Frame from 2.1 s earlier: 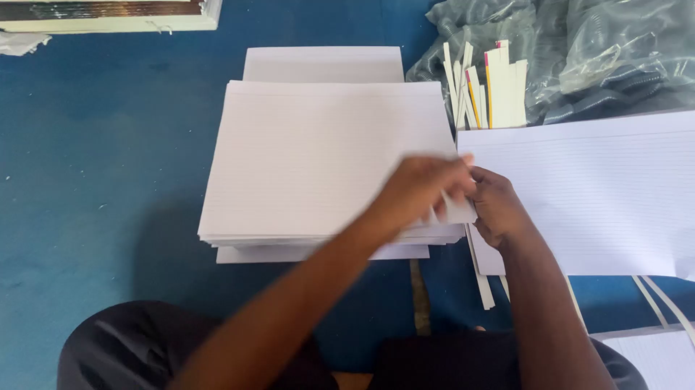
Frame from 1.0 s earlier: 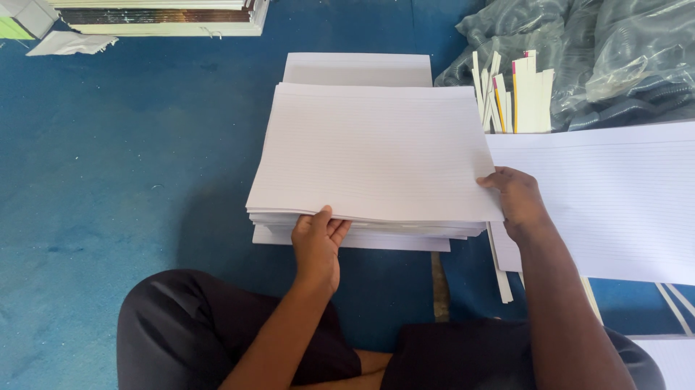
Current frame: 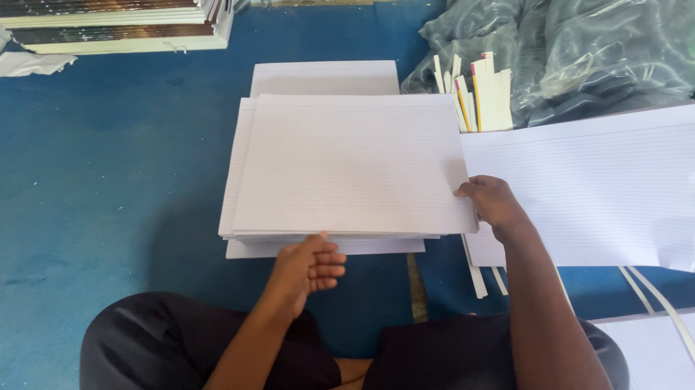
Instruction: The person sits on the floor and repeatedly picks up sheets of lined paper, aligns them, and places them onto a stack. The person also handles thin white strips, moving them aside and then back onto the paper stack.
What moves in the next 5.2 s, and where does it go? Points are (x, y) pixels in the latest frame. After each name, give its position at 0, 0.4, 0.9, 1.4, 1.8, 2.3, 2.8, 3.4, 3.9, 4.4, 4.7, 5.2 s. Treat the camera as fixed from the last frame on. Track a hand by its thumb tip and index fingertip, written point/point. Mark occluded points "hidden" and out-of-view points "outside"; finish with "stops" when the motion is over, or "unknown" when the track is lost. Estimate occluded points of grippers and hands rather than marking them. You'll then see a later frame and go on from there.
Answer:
lined paper sheets: (586, 193) (586, 193) (573, 185) (569, 186) (566, 195) (633, 170) (673, 143) (689, 144) (520, 117) (381, 142) (367, 161) (366, 168)
left hand: (324, 234)/(336, 250) (429, 265)/(437, 271) (474, 241)/(469, 233) (475, 239)/(466, 235) (476, 241)/(457, 236) (478, 249)/(462, 246) (490, 235)/(478, 243) (495, 169)/(508, 184) (350, 112)/(353, 107) (258, 132)/(264, 128) (254, 153)/(261, 148) (259, 164)/(261, 162)
right hand: (458, 190)/(459, 190) (541, 164)/(534, 164) (675, 171)/outside (647, 196)/(673, 197) (644, 201)/(654, 187) outside outside outside (665, 93)/(649, 106) (490, 129)/(491, 123) (465, 145)/(468, 138) (457, 152)/(467, 147)

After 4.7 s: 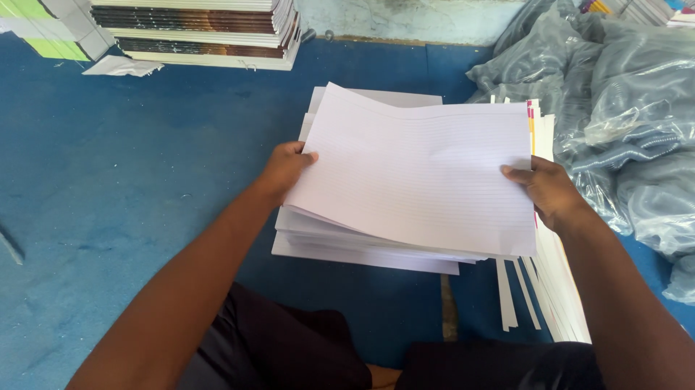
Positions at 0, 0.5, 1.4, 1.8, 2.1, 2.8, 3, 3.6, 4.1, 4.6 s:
lined paper sheets: (413, 173) (409, 180) (403, 178) (405, 176) (408, 176) (419, 103) (423, 103) (416, 110) (416, 113) (415, 116)
left hand: (316, 155)/(319, 152) (317, 165)/(317, 164) (322, 160)/(305, 163) (321, 150)/(312, 158) (327, 155)/(314, 156) (317, 111)/(313, 96) (314, 130)/(309, 111) (309, 124)/(305, 117) (312, 128)/(299, 115) (307, 122)/(294, 112)
right hand: (504, 170)/(507, 165) (495, 176)/(504, 173) (489, 187)/(502, 201) (489, 178)/(494, 186) (487, 176)/(496, 182) (501, 136)/(505, 119) (497, 147)/(508, 125) (494, 147)/(510, 136) (495, 153)/(507, 135) (498, 148)/(513, 129)

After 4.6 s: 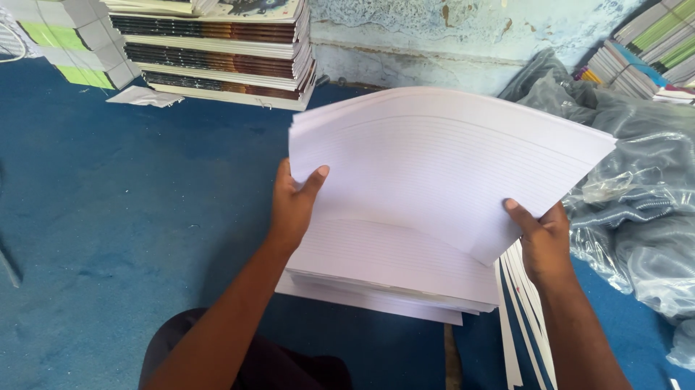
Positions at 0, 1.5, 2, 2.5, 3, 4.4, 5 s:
lined paper sheets: (429, 168) (428, 163) (428, 195) (406, 228) (407, 242) (403, 250) (401, 252)
left hand: (328, 169)/(314, 157) (322, 176)/(322, 162) (335, 197)/(336, 195) (360, 275)/(354, 270) (380, 301)/(371, 298) (299, 248)/(313, 253) (355, 200)/(343, 207)
right hand: (508, 203)/(521, 185) (500, 219)/(504, 210) (517, 191)/(520, 182) (468, 168)/(472, 145) (442, 175)/(445, 153) (461, 241)/(475, 247) (458, 240)/(469, 244)

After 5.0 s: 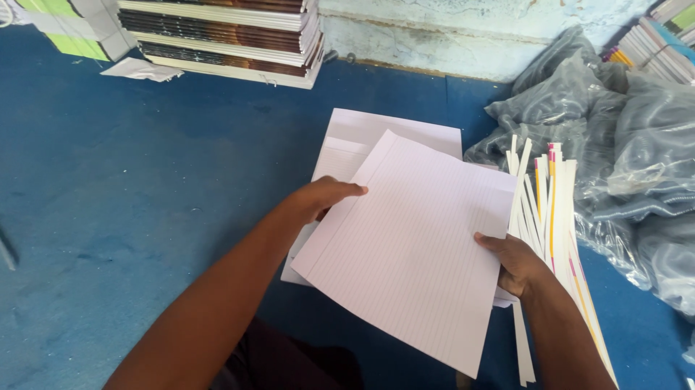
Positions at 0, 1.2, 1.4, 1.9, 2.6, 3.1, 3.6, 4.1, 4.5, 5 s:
lined paper sheets: (413, 247) (501, 106) (511, 104) (504, 108) (487, 107) (488, 110) (494, 107) (475, 108) (440, 175) (436, 238)
left hand: (365, 191)/(351, 197) (400, 132)/(397, 126) (397, 141)/(391, 127) (398, 140)/(374, 119) (391, 138)/(374, 128) (381, 143)/(372, 131) (385, 139)/(372, 125) (395, 148)/(385, 148) (442, 228)/(423, 217) (444, 272)/(430, 270)
right hand: (476, 236)/(485, 240) (546, 150)/(553, 128) (549, 157)/(567, 129) (548, 163)/(564, 143) (534, 160)/(551, 138) (525, 169)/(535, 154) (531, 171)/(545, 153) (533, 126)/(544, 111) (486, 121)/(493, 101) (435, 179)/(435, 161)

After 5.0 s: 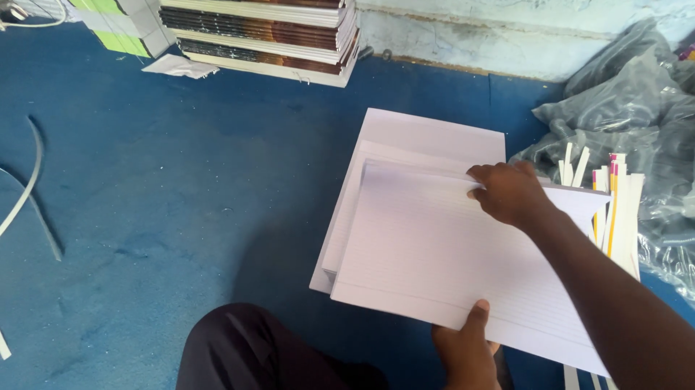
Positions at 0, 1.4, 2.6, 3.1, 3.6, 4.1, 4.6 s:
lined paper sheets: (472, 260) (463, 261) (469, 264) (467, 258) (466, 254) (470, 257) (497, 213)
left hand: (481, 301)/(464, 295) (476, 313)/(468, 316) (359, 261)/(358, 265) (370, 219)/(358, 224) (379, 196)/(363, 206) (381, 203)/(368, 202) (395, 165)/(394, 158)
right hand: (473, 195)/(473, 175) (567, 270)/(573, 283) (561, 268)/(569, 276) (561, 268)/(575, 274) (566, 246)/(567, 260) (562, 253)/(562, 255) (603, 228)/(606, 217)

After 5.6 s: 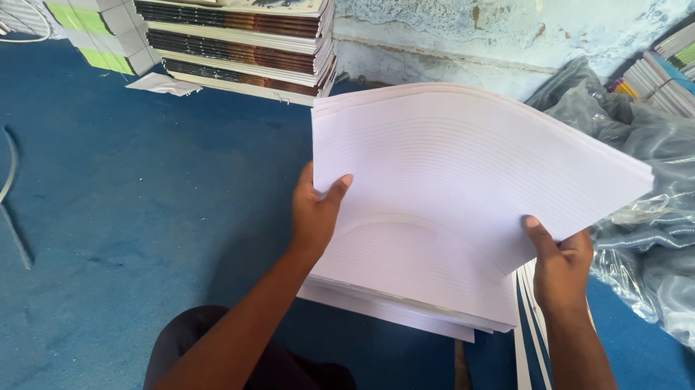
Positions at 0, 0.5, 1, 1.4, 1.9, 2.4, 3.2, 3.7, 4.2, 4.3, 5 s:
lined paper sheets: (456, 171) (466, 150) (458, 163) (459, 161) (463, 160) (456, 161) (455, 160) (458, 173) (422, 225) stops
left hand: (349, 176)/(337, 162) (353, 164)/(350, 155) (349, 170)/(333, 156) (346, 171)/(334, 153) (345, 170)/(342, 158) (347, 175)/(332, 159) (344, 175)/(336, 165) (346, 159)/(340, 153) (349, 189)/(337, 184) (348, 193)/(336, 191) (339, 194)/(329, 193)
right hand: (530, 222)/(540, 213) (548, 210)/(559, 200) (535, 220)/(555, 197) (531, 219)/(543, 206) (538, 215)/(551, 206) (528, 216)/(545, 200) (527, 216)/(537, 206) (550, 209)/(554, 206) (501, 233)/(505, 240) (500, 234)/(506, 243) (516, 242)/(509, 246)

